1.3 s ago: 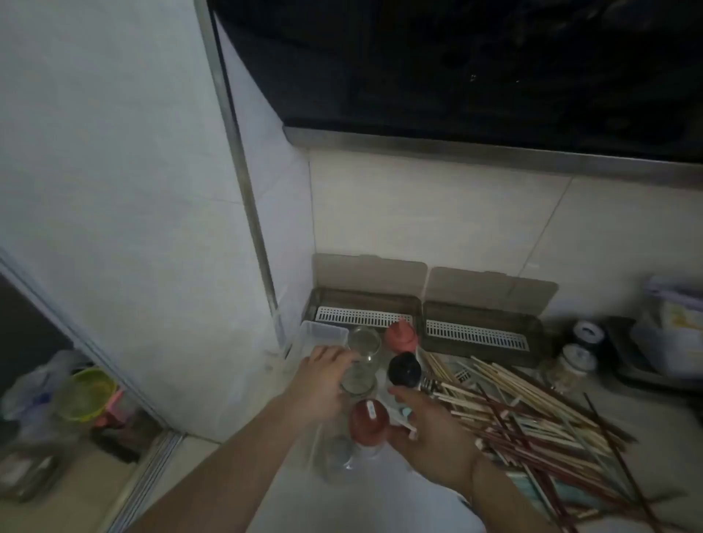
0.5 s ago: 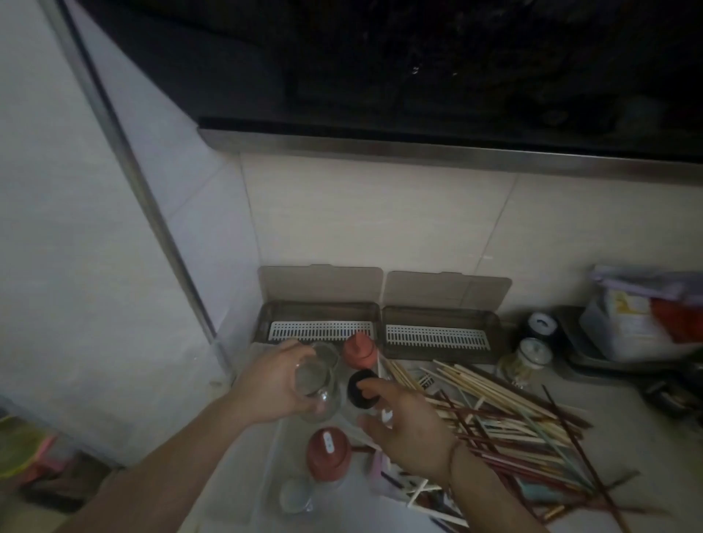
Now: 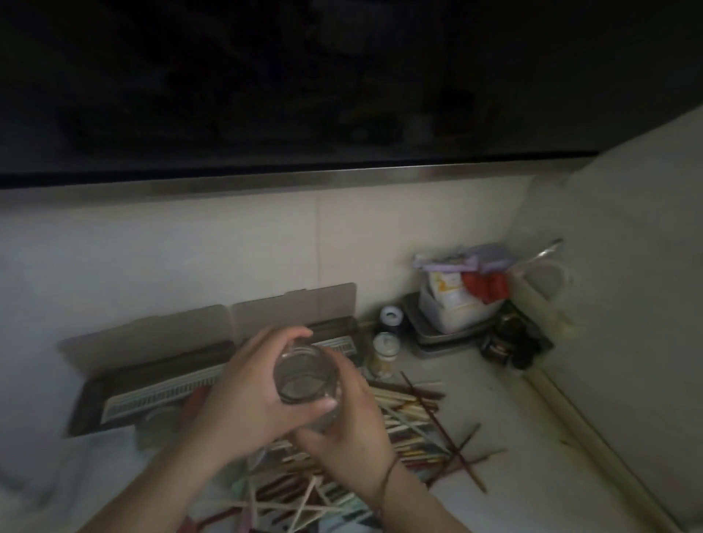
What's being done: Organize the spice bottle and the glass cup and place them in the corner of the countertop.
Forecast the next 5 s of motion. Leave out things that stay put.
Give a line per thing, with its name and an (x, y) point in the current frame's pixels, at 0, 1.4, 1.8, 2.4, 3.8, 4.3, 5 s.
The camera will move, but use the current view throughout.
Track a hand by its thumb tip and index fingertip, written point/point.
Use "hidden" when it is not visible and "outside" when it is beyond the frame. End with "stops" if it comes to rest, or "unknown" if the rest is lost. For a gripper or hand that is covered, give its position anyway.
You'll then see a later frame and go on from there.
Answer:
clear glass jar: (306, 381) (467, 369) stops
clear glass jar: hidden hidden hidden (166, 434) (365, 373) (514, 406) (498, 400)
left hand: (335, 407)/(318, 336) (508, 384)/(491, 363) (438, 393)/(433, 372) (155, 454)/(149, 399) (389, 399)/(371, 338) (492, 503)/(477, 433) (496, 413)/(471, 360)
right hand: (288, 419)/(309, 349) (475, 388)/(487, 366) (432, 402)/(431, 397) (196, 451)/(191, 430) (347, 403)/(371, 351) (491, 415)/(514, 398) (488, 414)/(504, 386)

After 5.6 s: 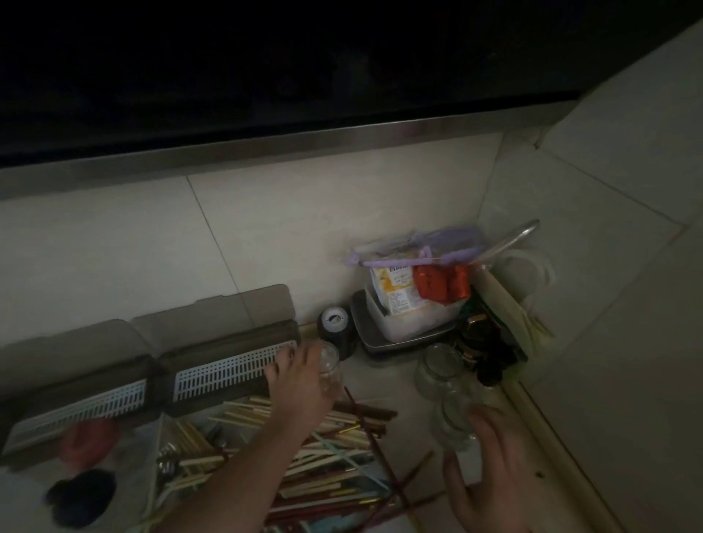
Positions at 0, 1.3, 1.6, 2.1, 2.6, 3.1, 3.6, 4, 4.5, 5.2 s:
white-lidded toothpick jar: (326, 365) (530, 436) (516, 412) (512, 405) stops
red-capped spice bottle with white tab: outside outside outside outside outside outside outside outside (539, 491) (545, 436)
left hand: (339, 382)/(322, 345) outside/(445, 487) (458, 512)/(454, 469) (462, 512)/(456, 458) (392, 485)/(397, 460) outside outside outside/(88, 510) outside/(444, 532) outside
right hand: (449, 451)/(463, 410) (509, 448)/(536, 425) (492, 419)/(527, 400) (498, 415)/(515, 410) (512, 430)/(509, 422) outside/(49, 519) outside outside/(133, 486) (500, 492)/(553, 472) (516, 445)/(557, 424)

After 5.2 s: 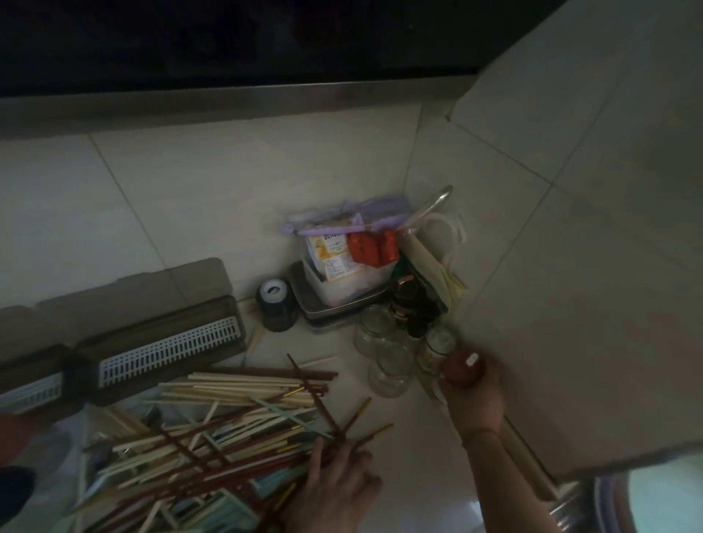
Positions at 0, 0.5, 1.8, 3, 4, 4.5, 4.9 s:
red-capped spice bottle with white tab: (460, 370) (500, 412) (467, 383) (456, 378) stops
small silver-lidded shaker: hidden hidden hidden hidden outside (228, 467) (491, 434)
left hand: (362, 508)/(369, 495) outside/(405, 490) (462, 501)/(478, 510) (406, 511)/(407, 500) outside (128, 491)/(132, 491) (369, 458)/(377, 451)
right hand: (438, 382)/(471, 360) (471, 417)/(507, 403) (444, 388)/(472, 374) (489, 460)/(487, 447) outside (246, 463)/(259, 432) (469, 427)/(494, 420)

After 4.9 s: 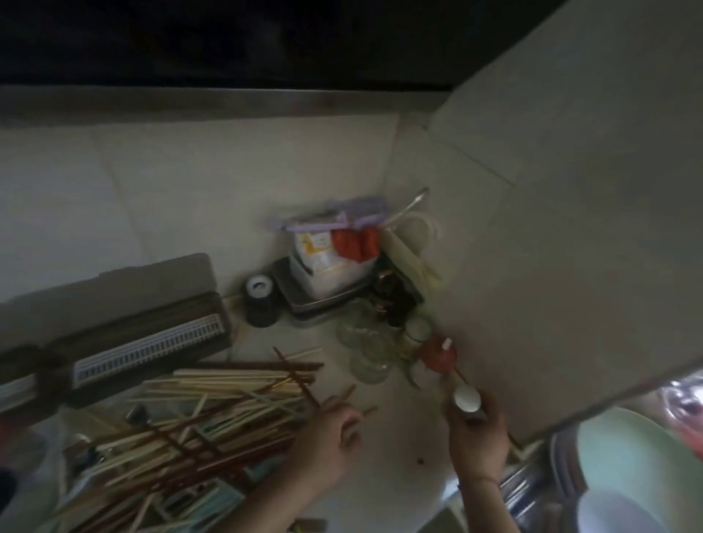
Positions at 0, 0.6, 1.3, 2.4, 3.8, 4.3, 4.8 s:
small silver-lidded shaker: (466, 402) (457, 386) hidden (457, 381) stops
black-capped spice bottle: outside outside outside (458, 415) (476, 409) stops
left hand: (360, 434)/(366, 427) (368, 416)/(372, 409) outside (393, 442)/(400, 417) (379, 423)/(392, 410) (33, 472)/(55, 443) outside
right hand: (446, 400)/(467, 393) (437, 404)/(474, 389) outside (425, 418)/(464, 400) (398, 466)/(408, 454) (61, 510)/(48, 462) outside

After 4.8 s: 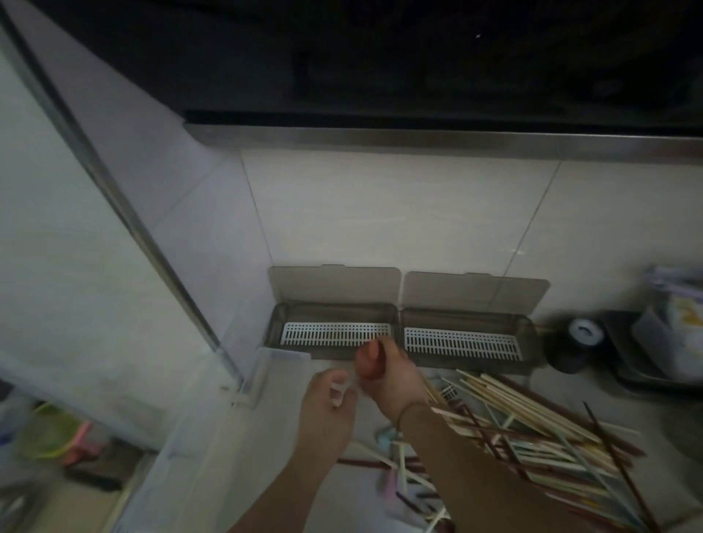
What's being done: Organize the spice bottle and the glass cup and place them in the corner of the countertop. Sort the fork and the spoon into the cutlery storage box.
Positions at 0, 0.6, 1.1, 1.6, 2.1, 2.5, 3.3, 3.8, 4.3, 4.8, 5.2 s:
red-capped spice bottle: (371, 362) outside outside outside outside hidden hidden hidden hidden hidden hidden
metal fork: hidden hidden hidden hidden hidden hidden (467, 400) (467, 400) (453, 391) (446, 369) (440, 348)
pile of chopsticks: (511, 451) (511, 451) (511, 451) (511, 451) (511, 451) (511, 451) (544, 493) (528, 486) (500, 456) (450, 432) (450, 432)
left hand: (349, 390)/(348, 376) (624, 500)/(639, 509) outside outside outside (523, 475)/(493, 412) outside/(508, 460) outside/(471, 465) (409, 521)/(411, 454) (399, 405)/(388, 376) (361, 363)/(357, 343)
right hand: (358, 379)/(372, 341) outside/(701, 528) outside outside outside (568, 477)/(570, 440) outside/(564, 528) outside/(557, 504) (456, 398)/(455, 402) (445, 393)/(445, 397) (439, 367)/(432, 348)

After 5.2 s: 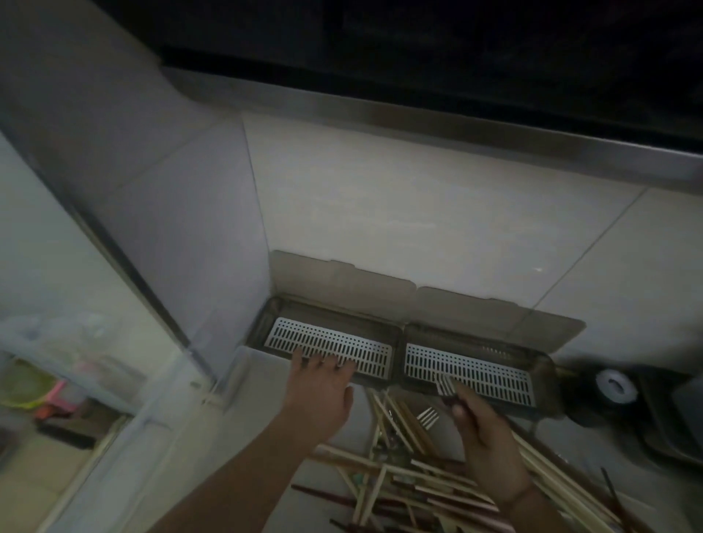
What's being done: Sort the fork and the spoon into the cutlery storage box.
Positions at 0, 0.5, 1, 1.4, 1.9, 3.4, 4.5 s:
metal fork: (449, 391) (322, 332) (314, 354) hidden hidden hidden hidden
metal spoon: hidden hidden hidden hidden (394, 424) (384, 376) (332, 358)
left hand: (352, 383)/(352, 357) (313, 425)/(304, 389) (313, 430)/(307, 388) (313, 409)/(312, 373) (391, 473)/(394, 461) (396, 396)/(391, 408) (310, 403)/(304, 362)
right hand: (444, 412)/(438, 384) (352, 348)/(328, 335) (343, 351)/(328, 350) (408, 438)/(404, 438) (428, 453)/(415, 439) (394, 375)/(397, 361) (386, 402)/(393, 406)

